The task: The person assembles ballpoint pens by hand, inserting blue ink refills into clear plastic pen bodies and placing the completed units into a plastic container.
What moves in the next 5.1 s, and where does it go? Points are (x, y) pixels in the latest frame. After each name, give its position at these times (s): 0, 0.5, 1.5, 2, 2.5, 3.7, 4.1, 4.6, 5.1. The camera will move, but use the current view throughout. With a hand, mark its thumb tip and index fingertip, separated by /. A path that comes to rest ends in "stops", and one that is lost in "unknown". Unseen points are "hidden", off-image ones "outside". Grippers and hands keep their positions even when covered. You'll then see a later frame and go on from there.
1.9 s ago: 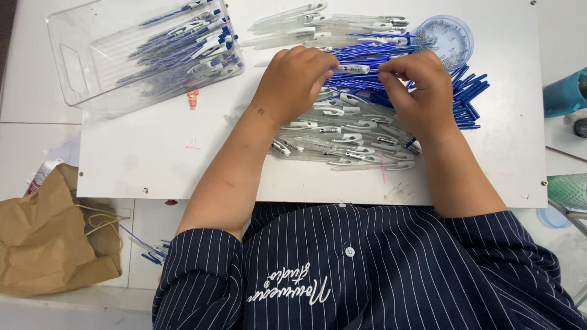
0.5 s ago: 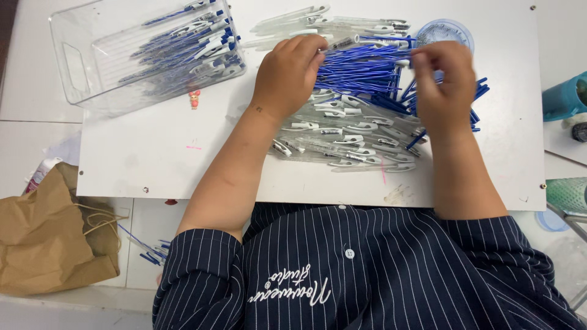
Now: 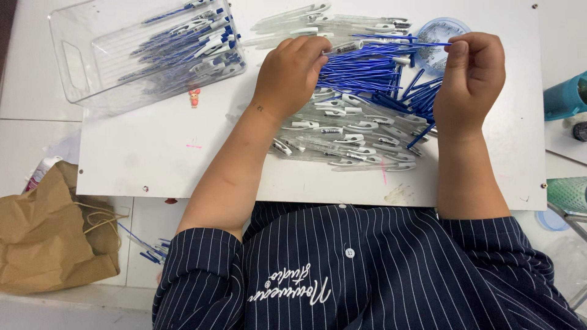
clear pen body with white clip: (338, 49) (341, 54) (344, 60) (350, 68) (356, 79) (357, 72) (357, 76) (191, 15) (130, 28)
thin blue ink refill: (411, 44) (354, 52) hidden hidden hidden hidden hidden hidden hidden
dark blue pen plunger: hidden hidden (391, 64) (385, 71) (375, 81) (385, 74) (386, 76) hidden hidden
left hand: (322, 59)/(327, 53) (323, 63)/(329, 56) (330, 67)/(335, 57) (336, 71)/(340, 65) (347, 85)/(351, 78) (345, 79)/(346, 75) (345, 82)/(346, 77) (187, 28)/(198, 15) (247, 26)/(257, 8)
right hand: (462, 41)/(453, 43) (390, 74)/(394, 59) (404, 74)/(402, 72) (390, 74)/(390, 75) (384, 79)/(377, 80) (393, 69)/(384, 89) (392, 66)/(382, 95) (434, 45)/(433, 64) (417, 52)/(416, 64)

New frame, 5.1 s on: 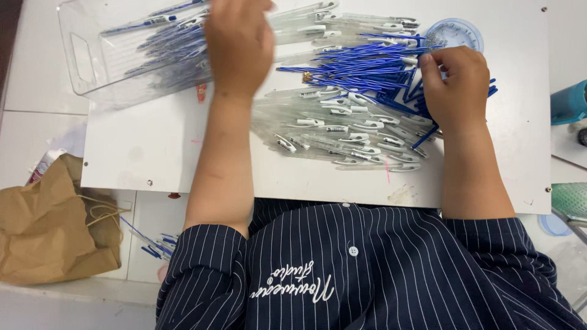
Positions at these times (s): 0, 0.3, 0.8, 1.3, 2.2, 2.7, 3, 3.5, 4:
clear pen body with white clip: hidden hidden (331, 104) (342, 93) (348, 71) (363, 84) (362, 81) (364, 85) (339, 40)
left hand: (258, 25)/(269, 8) (342, 87)/(336, 87) (337, 111)/(337, 113) (348, 96)/(345, 99) (346, 72)/(346, 70) (360, 84)/(357, 84) (357, 84)/(356, 82) (360, 88)/(359, 84) (334, 48)/(335, 41)
right hand: (426, 57)/(424, 68) (455, 49)/(453, 59) (449, 59)/(449, 55) (453, 59)/(450, 57) (465, 37)/(462, 47) (383, 82)/(386, 79) (383, 82)/(384, 81) (381, 82)/(383, 83) (382, 84)/(385, 70)

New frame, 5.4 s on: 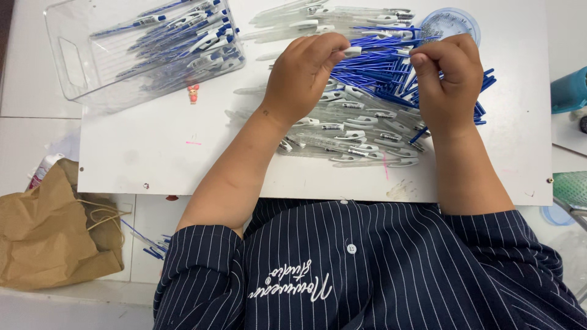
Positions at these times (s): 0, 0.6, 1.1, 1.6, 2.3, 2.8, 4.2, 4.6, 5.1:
clear pen body with white clip: (346, 52) (352, 67) (330, 31) (339, 55) (352, 63) (351, 60) (356, 72) stops
thin blue ink refill: (385, 51) (359, 67) (339, 24) hidden hidden hidden hidden hidden hidden
dark blue pen plunger: hidden hidden (389, 79) (395, 52) (395, 56) (399, 53) (391, 70) stops
left hand: (342, 55)/(346, 50) (351, 70)/(358, 59) (321, 35)/(332, 27) (333, 64)/(341, 49) (344, 67)/(355, 60) (341, 65)/(352, 56) (346, 82)/(363, 62) (345, 81)/(360, 49) (346, 83)/(361, 55)
right hand: (416, 51)/(414, 54) (406, 69)/(411, 21) (384, 82)/(384, 76) (412, 59)/(410, 54) (415, 58)/(414, 54) (426, 54)/(423, 50) (404, 59)/(400, 73) (404, 63)/(402, 69) (402, 64)/(400, 72)

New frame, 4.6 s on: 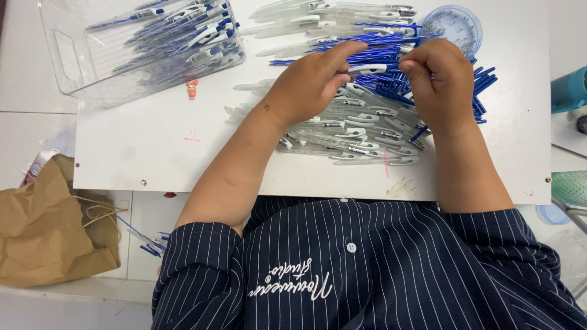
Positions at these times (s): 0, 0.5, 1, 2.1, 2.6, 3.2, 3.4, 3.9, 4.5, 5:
clear pen body with white clip: (358, 70) (360, 71) (358, 70) (179, 13) (129, 19) stops
clear pen body with white clip: hidden hidden hidden (297, 47) (297, 47) (306, 45) (306, 44) (319, 37) (330, 41) (359, 60)
left hand: (347, 78)/(363, 46) (348, 80)/(364, 52) (349, 78)/(361, 38) (177, 26)/(183, 9) (231, 16)/(236, 1) (290, 49)/(293, 57) (295, 49)/(300, 47) (302, 43)/(310, 43) (309, 47)/(317, 45) (333, 64)/(346, 60)
right hand: (407, 61)/(404, 66) (405, 61)/(402, 69) (397, 69)/(396, 61) (438, 42)/(444, 70) (434, 44)/(436, 60) (449, 40)/(449, 40) (451, 44)/(459, 39) (456, 39)/(456, 42) (454, 27)/(466, 51) (401, 63)/(403, 62)

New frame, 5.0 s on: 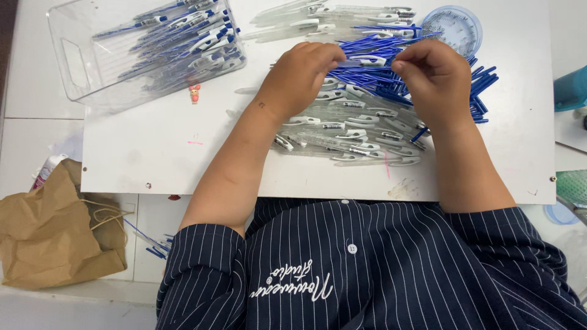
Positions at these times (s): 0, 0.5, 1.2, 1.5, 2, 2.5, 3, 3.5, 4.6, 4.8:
clear pen body with white clip: (356, 61) (361, 64) (328, 16) (334, 28) (335, 32) (347, 52) (331, 29) (337, 38) (351, 51) (352, 52)
thin blue ink refill: hidden hidden (376, 51) (405, 23) (397, 33) (356, 51) (339, 25) hidden hidden hidden
dark blue pen plunger: hidden hidden hidden hidden hidden hidden hidden (414, 76) (401, 47) (397, 52)
left hand: (330, 66)/(343, 62) (336, 71)/(348, 67) (312, 36)/(317, 29) (310, 43)/(321, 39) (307, 46)/(320, 40) (322, 59)/(335, 54) (306, 46)/(317, 38) (306, 50)/(319, 49) (325, 58)/(338, 53) (326, 61)/(339, 55)
right hand: (397, 63)/(399, 62) (395, 62)/(393, 60) (405, 54)/(401, 55) (442, 38)/(438, 37) (437, 41)/(430, 41) (397, 60)/(399, 32) (426, 65)/(419, 64) (435, 65)/(422, 64) (425, 50)/(417, 46) (419, 54)/(411, 50)

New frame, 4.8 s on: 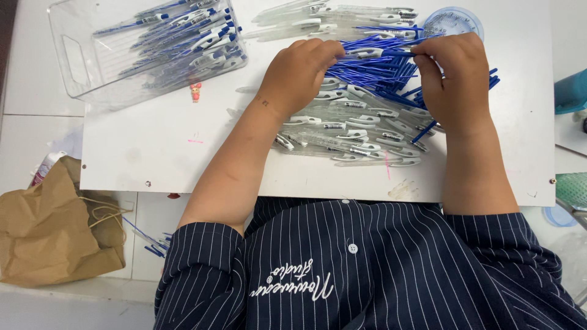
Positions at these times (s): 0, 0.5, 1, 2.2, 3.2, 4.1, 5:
clear pen body with white clip: (354, 53) (359, 62) (359, 64) (360, 63) (364, 67) (354, 36) hidden
dark blue pen plunger: (399, 53) (396, 63) (393, 64) (393, 63) (394, 65) hidden hidden
left hand: (328, 61)/(341, 56) (331, 69)/(343, 61) (328, 71)/(345, 66) (335, 69)/(344, 64) (345, 72)/(351, 68) (331, 55)/(344, 29) (220, 9)/(222, 4)
right hand: (421, 55)/(414, 52) (411, 56)/(405, 64) (405, 63)/(401, 62) (403, 64)/(400, 60) (395, 66)/(394, 63) (446, 37)/(439, 13) (466, 29)/(461, 35)

